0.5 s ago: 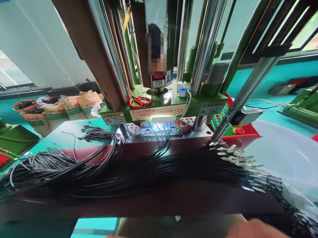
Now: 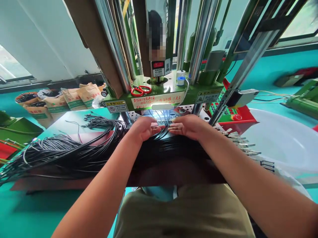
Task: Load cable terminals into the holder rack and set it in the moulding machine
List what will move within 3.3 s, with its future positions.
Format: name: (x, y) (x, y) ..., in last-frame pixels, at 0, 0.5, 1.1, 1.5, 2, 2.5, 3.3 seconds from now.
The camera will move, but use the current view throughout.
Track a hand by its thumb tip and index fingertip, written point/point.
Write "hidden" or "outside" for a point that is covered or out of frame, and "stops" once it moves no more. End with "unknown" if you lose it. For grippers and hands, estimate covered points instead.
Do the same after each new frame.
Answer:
black cable bunch with terminals: (162, 131) (153, 123) (146, 116) stops
left hand: (158, 120)/(157, 117) (169, 137)/(167, 126) (147, 145)/(145, 143) (145, 137)/(142, 139) (145, 138)/(142, 137) (145, 138)/(142, 136) (140, 146)/(140, 146)
right hand: (172, 120)/(171, 117) (162, 122)/(162, 120) (168, 132)/(166, 135) (162, 132)/(163, 138) (157, 134)/(155, 134) (154, 132)/(151, 135) (160, 138)/(167, 141)

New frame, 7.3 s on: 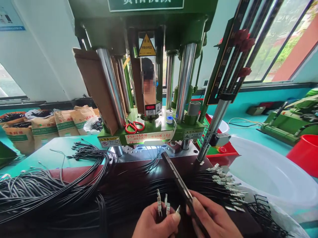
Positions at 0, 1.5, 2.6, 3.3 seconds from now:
black cable bunch with terminals: (165, 210) (152, 202) (166, 207) (165, 209)
long metal holder rack: (181, 187) (181, 186) (169, 190) (174, 190)
left hand: (182, 212)/(174, 218) (165, 201)/(163, 201) (185, 211)/(178, 219) (177, 201)/(170, 213)
right hand: (192, 200)/(181, 195) (189, 193)/(179, 191) (181, 202)/(170, 204) (186, 197)/(173, 202)

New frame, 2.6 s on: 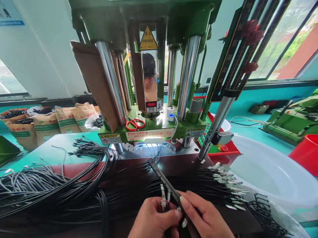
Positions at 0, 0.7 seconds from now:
left hand: (185, 208)/(178, 216) (177, 199)/(170, 210)
right hand: (181, 199)/(170, 200) (186, 195)/(173, 198)

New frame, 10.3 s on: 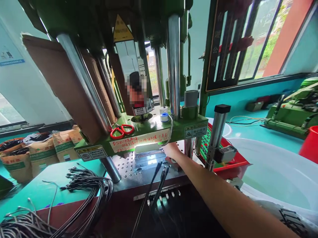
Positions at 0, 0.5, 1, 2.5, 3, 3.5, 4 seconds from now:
black cable bunch with terminals: (170, 212) (170, 212) (170, 212) (154, 176) (153, 180) (156, 175) (154, 181)
long metal holder rack: (156, 192) (156, 192) (156, 192) (151, 155) hidden hidden hidden

